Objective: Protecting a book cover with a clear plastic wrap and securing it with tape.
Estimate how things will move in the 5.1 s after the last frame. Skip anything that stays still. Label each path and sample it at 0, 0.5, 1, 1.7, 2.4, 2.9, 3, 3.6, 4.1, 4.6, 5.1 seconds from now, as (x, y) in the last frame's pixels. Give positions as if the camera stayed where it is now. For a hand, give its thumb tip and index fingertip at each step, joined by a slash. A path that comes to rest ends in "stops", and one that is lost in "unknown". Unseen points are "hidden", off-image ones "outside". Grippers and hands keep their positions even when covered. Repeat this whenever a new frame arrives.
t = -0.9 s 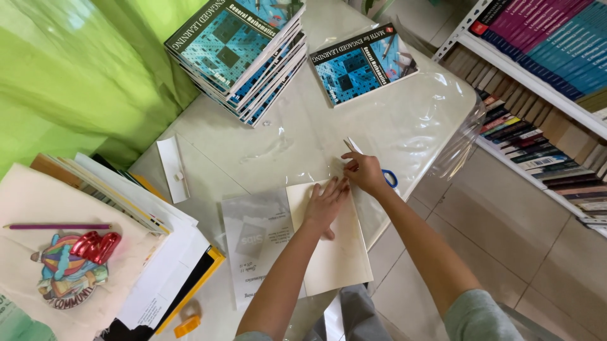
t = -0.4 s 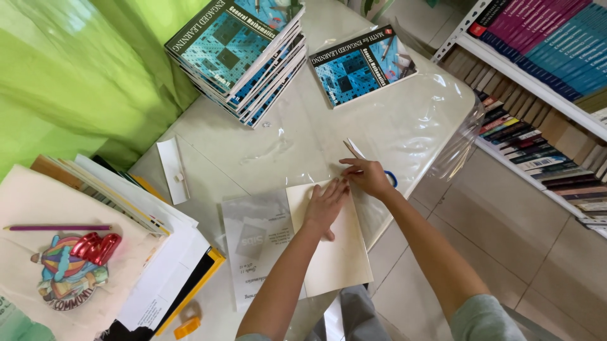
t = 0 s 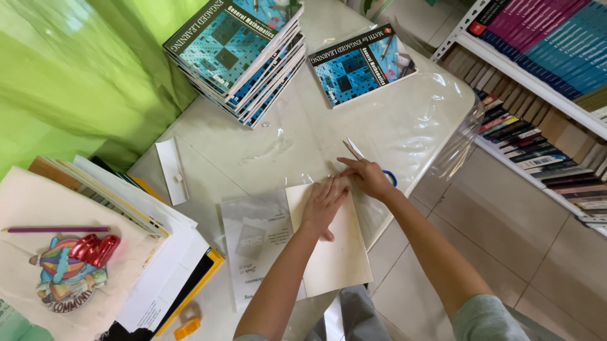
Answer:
clear plastic book wrap: (320, 178) (319, 178) (318, 178) (319, 180) (317, 179) (318, 180) (317, 183) (318, 187) stops
left hand: (329, 239)/(346, 186) (327, 239)/(345, 187) (326, 240)/(344, 188) (327, 242)/(343, 190) (291, 199)/(291, 187) (294, 198)/(295, 189) (295, 199)/(296, 191) (293, 194)/(299, 193) (313, 197)/(320, 190) (333, 189)/(336, 187) (335, 194)/(337, 194)
right hand: (354, 175)/(339, 159) (354, 180)/(342, 163) (349, 178)/(345, 168) (342, 177)/(340, 177) (346, 182)/(346, 177) (341, 180)/(343, 180) (345, 181)/(343, 180) (344, 192)/(343, 188) (345, 193)/(341, 186) (347, 189)/(346, 186) (348, 194)/(346, 189)

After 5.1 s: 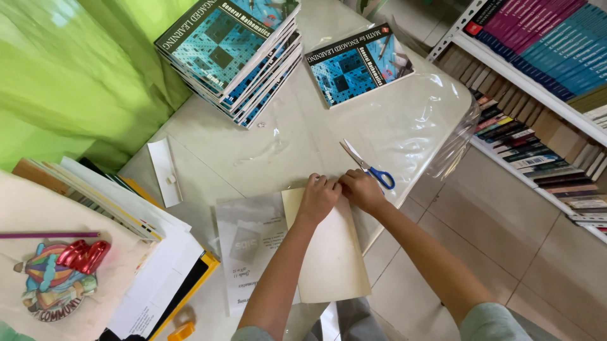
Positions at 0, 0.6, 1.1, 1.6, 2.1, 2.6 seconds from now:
left hand: (331, 190)/(333, 190) (329, 191)/(333, 186) (333, 187)/(333, 186) (328, 183)/(330, 179) (320, 191)/(327, 180) (293, 199)/(296, 190)

